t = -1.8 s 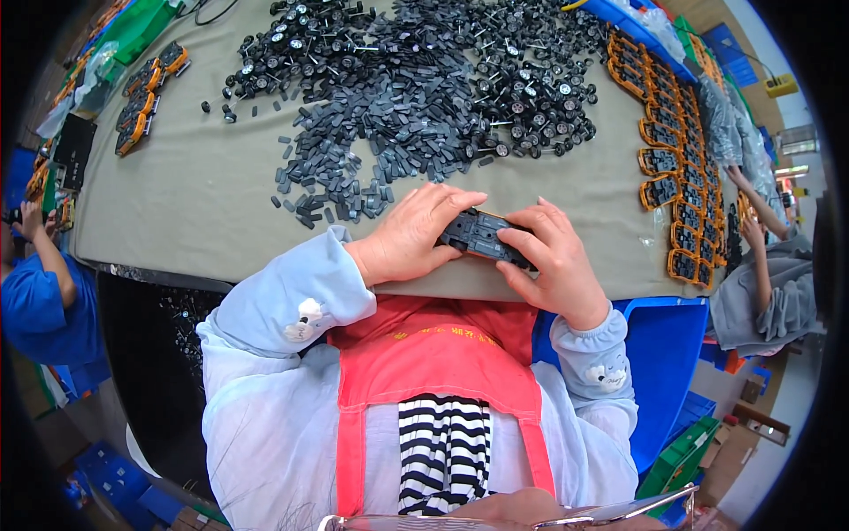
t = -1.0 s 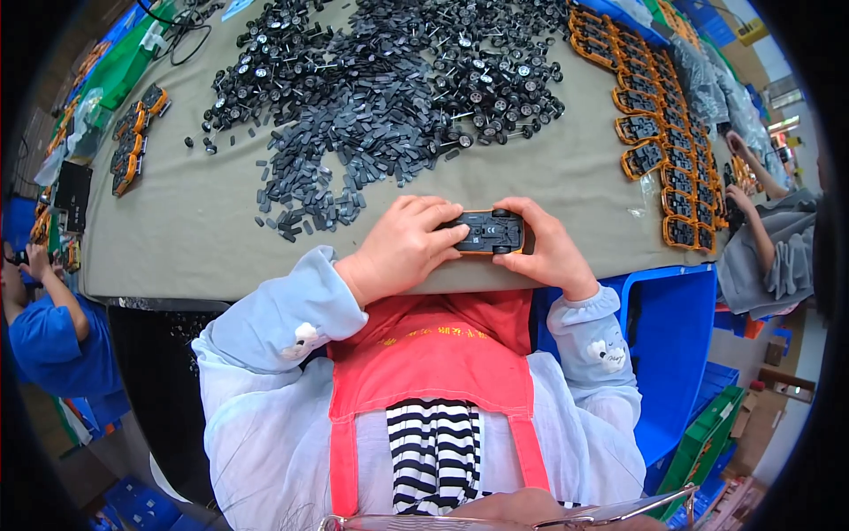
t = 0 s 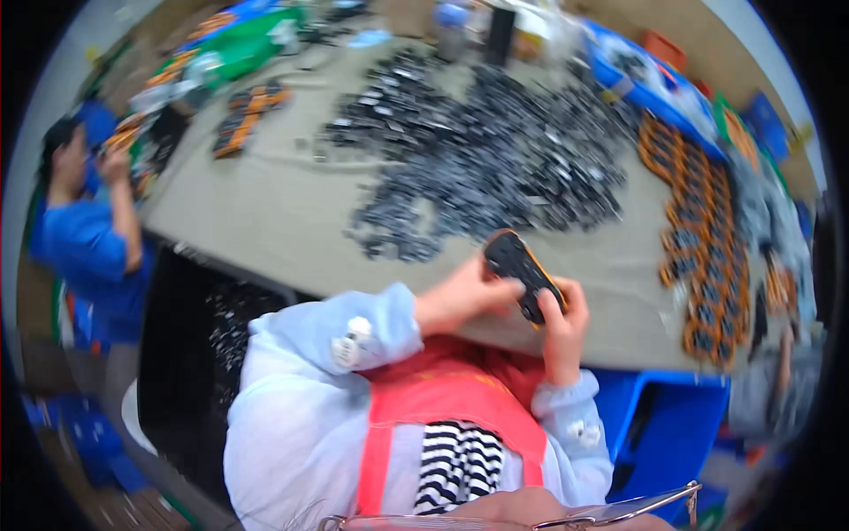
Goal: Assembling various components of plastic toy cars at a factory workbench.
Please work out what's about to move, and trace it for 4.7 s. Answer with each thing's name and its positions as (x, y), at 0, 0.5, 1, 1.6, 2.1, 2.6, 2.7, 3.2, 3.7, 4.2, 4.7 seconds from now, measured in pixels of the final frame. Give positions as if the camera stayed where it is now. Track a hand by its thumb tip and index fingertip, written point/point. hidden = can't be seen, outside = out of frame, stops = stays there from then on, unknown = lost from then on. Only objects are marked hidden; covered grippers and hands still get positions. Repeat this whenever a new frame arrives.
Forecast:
orange toy car with black base: (524, 276) (230, 159) (244, 138) (244, 138) (244, 138) (244, 138) hidden hidden hidden hidden hidden
orange toy car body: (678, 269) (678, 269) (682, 259) (568, 309) (568, 309) (568, 309) (568, 309) (531, 302) (504, 295) stops
orange toy car body: (682, 242) (682, 242) (682, 242) (675, 239) (615, 273) (571, 265) stops
orange toy car body: (685, 216) (685, 216) (685, 216) (688, 215) (631, 232) (592, 230) stops
small dark gray plastic tab: hidden hidden hidden hidden hidden (441, 243) (439, 244) (451, 244) (470, 272) (488, 282) hidden
left hand: (517, 283)/(521, 261) (246, 160)/(253, 154) (217, 154)/(222, 157) (375, 200)/(373, 203) (438, 256)/(438, 254) (434, 251)/(437, 242) (436, 249)/(438, 240) (447, 250)/(447, 245) (456, 273)/(464, 266) (460, 296)/(465, 291) (453, 301)/(463, 298)
right hand: (542, 293)/(544, 282) (560, 304)/(557, 300) (674, 269)/(681, 256) (675, 223)/(687, 212) (614, 252)/(631, 233) (580, 281)/(595, 251) (575, 309)/(585, 275) (534, 323)/(540, 290) (511, 317)/(510, 285) stops

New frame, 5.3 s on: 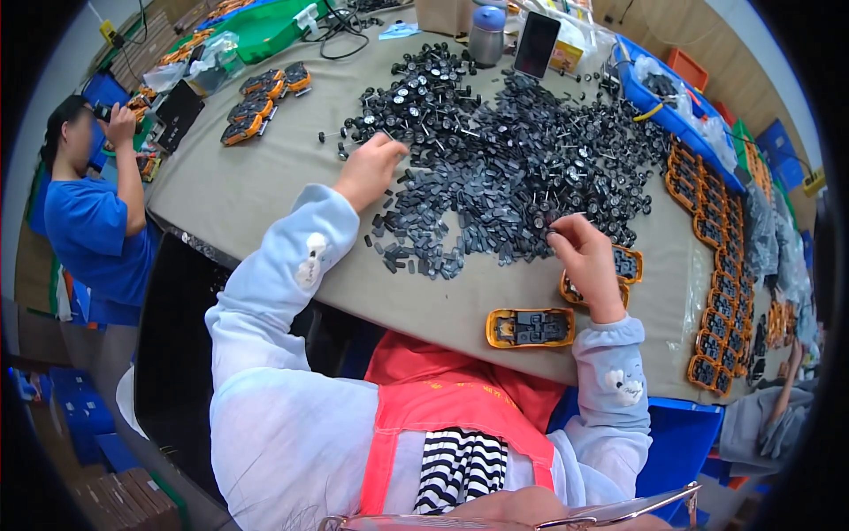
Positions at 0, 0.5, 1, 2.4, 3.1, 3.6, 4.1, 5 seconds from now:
orange toy car body: (531, 328) (531, 328) (528, 314) (516, 321) (522, 297) (524, 289) stops
metal axle with black wheels: (553, 232) (568, 304) (556, 313) (540, 328) (552, 299) hidden hidden hidden
metal axle with black wheels: hidden (395, 115) (356, 174) (493, 312) (501, 287) hidden hidden hidden
left hand: (396, 158)/(403, 154) (398, 114)/(402, 118) (361, 184)/(359, 183) (485, 324)/(516, 293) (486, 304)/(517, 269) (536, 326)/(553, 289) (588, 397)/(608, 392) (592, 391)/(603, 388)
right hand: (552, 242)/(550, 233) (580, 322)/(580, 310) (562, 334)/(564, 319) (539, 345)/(553, 301) (661, 243)/(661, 237) (642, 466)/(641, 467) (620, 425)/(619, 433) (619, 387)/(617, 384)

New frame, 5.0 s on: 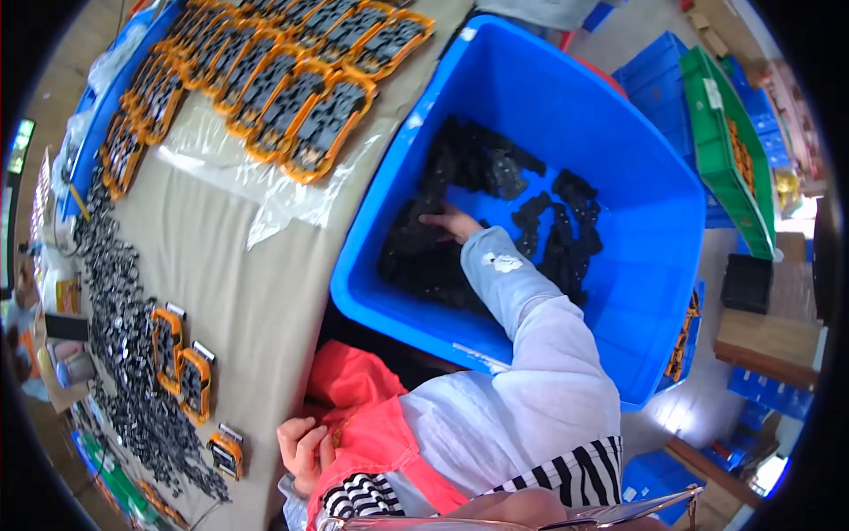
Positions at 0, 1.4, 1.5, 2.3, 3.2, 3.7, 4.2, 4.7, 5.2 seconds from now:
handful of black chassis plates: (427, 226) (146, 430) (127, 416) hidden hidden hidden hidden hidden hidden
large bunch of black chassis plates: hidden hidden hidden (485, 280) (473, 265) (476, 267) (473, 273) (478, 274) (486, 285)
left hand: (329, 434)/(324, 429) (311, 444)/(309, 430) (308, 444)/(303, 429) (327, 410)/(329, 407) (462, 236)/(443, 199) (440, 229)/(418, 204) (443, 237)/(414, 227) (461, 237)/(445, 243) (492, 252)/(481, 258)
right hand: (421, 222)/(425, 210) (130, 398)/(126, 372) (108, 396)/(115, 377) (578, 277)/(592, 270) (551, 281)/(558, 279) (540, 285)/(537, 288) (548, 279)/(553, 280) (532, 280)/(519, 284) (511, 316)/(504, 299)

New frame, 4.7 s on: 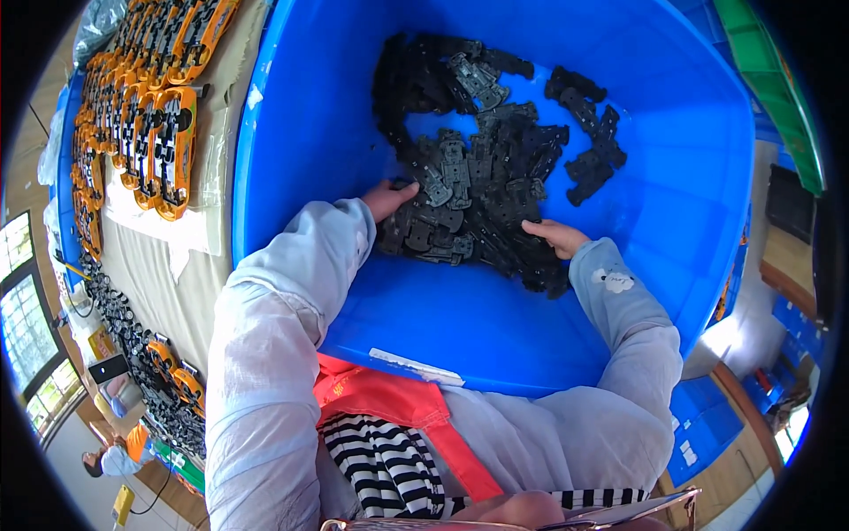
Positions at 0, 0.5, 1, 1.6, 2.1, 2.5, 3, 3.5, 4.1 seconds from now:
large bunch of black chassis plates: (467, 212) (482, 222) (506, 198) (535, 112) (57, 162) (108, 328) (144, 339) stops
left hand: (422, 184)/(413, 189) (455, 201)/(452, 204) (487, 202)/(472, 184) (441, 324)/(458, 175) unknown
right hand: (525, 221)/(514, 224) (515, 256)/(507, 235) (530, 243)/(521, 220) (549, 136)/(529, 103) (117, 54)/(120, 51) (97, 325)/(96, 312) (99, 367)/(87, 356) (200, 500)/(195, 496) (216, 390)/(211, 393)

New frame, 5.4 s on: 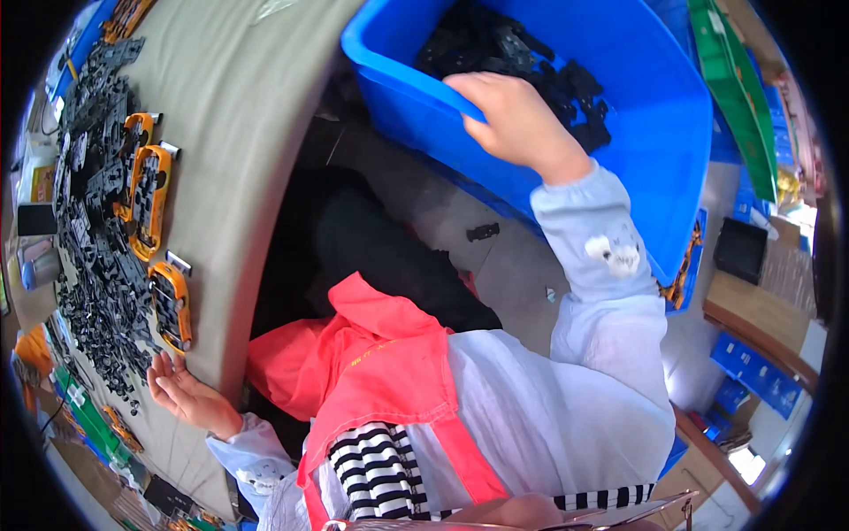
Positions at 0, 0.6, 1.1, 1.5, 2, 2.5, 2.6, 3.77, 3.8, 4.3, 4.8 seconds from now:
black chassis plate: (483, 231) (483, 231) (483, 231) (483, 231) (483, 231) hidden hidden (590, 154) (582, 125) (582, 128) (326, 69)
large blue plastic bin: (537, 113) (551, 116) (572, 84) (618, 130) (596, 135) (558, 99) (557, 96) (556, 89) stops
left hand: (159, 384)/(152, 369) (166, 394)/(158, 377) (430, 245)/(444, 244) (594, 193)/(614, 176) (613, 189)/(614, 173) (593, 182)/(608, 151) (593, 184)/(606, 156) (380, 292)/(372, 299) (379, 283)/(372, 291) (300, 228)/(303, 234) (349, 253)/(352, 254)
right hand: (469, 116)/(447, 85) (460, 105)/(450, 88) (475, 101)/(476, 79) (549, 261)/(550, 256) (489, 239)/(492, 233) (488, 214)/(493, 209) (487, 215)/(491, 210) (580, 160)/(587, 127) (579, 151)/(584, 118) (582, 144)/(577, 108) (326, 132)/(298, 81)

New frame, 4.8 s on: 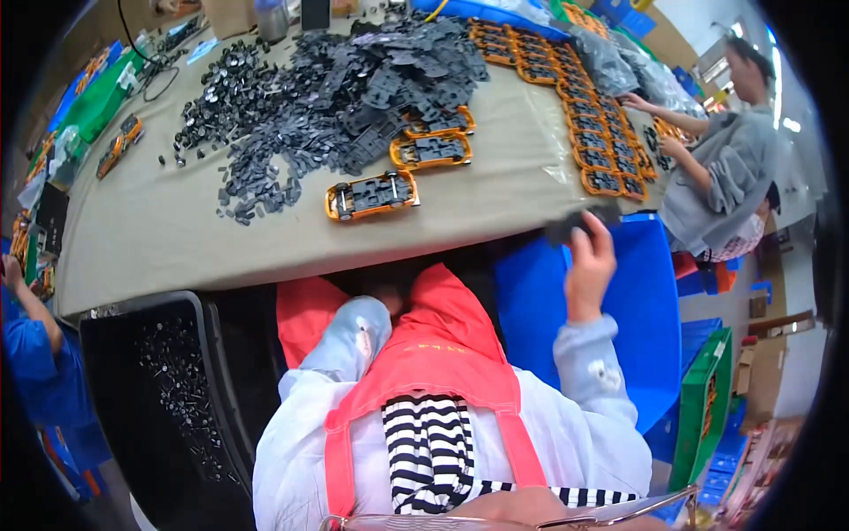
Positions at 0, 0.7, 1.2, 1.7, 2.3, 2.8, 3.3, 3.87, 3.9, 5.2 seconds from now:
orange toy car body: (371, 196) (371, 196) (371, 196) (403, 201) (396, 211) (388, 214) (400, 209) (407, 214) (408, 215) (146, 201)
orange toy car body: (431, 150) (431, 150) (431, 150) (431, 150) (431, 150) (431, 150) (431, 150) (431, 150) (431, 150) (472, 164)
metal axle with black wheels: (395, 189) (395, 189) (395, 189) (428, 181) hidden hidden hidden hidden hidden hidden
metal axle with black wheels: (344, 202) (344, 202) (344, 202) (376, 188) hidden hidden hidden hidden hidden hidden
black chassis plate: (581, 223) (523, 172) (523, 172) (537, 171) (398, 197) (381, 207) (396, 200) (407, 204) (408, 204) (144, 195)
left hand: (414, 302)/(410, 305) (348, 315)/(339, 315) (292, 294)/(287, 292) (375, 213)/(368, 159) (367, 226)/(353, 163) (363, 228)/(344, 162) (377, 211)/(373, 170) (391, 209)/(395, 178) (391, 209)/(396, 177) (167, 185)/(167, 190)
right hand: (590, 238)/(595, 221) (502, 264)/(503, 262) (534, 225)/(537, 213) (551, 182)/(544, 161) (426, 197)/(404, 170) (398, 210)/(374, 188) (421, 208)/(407, 158) (419, 194)/(415, 170) (420, 195)/(416, 176) (486, 169)/(471, 137)

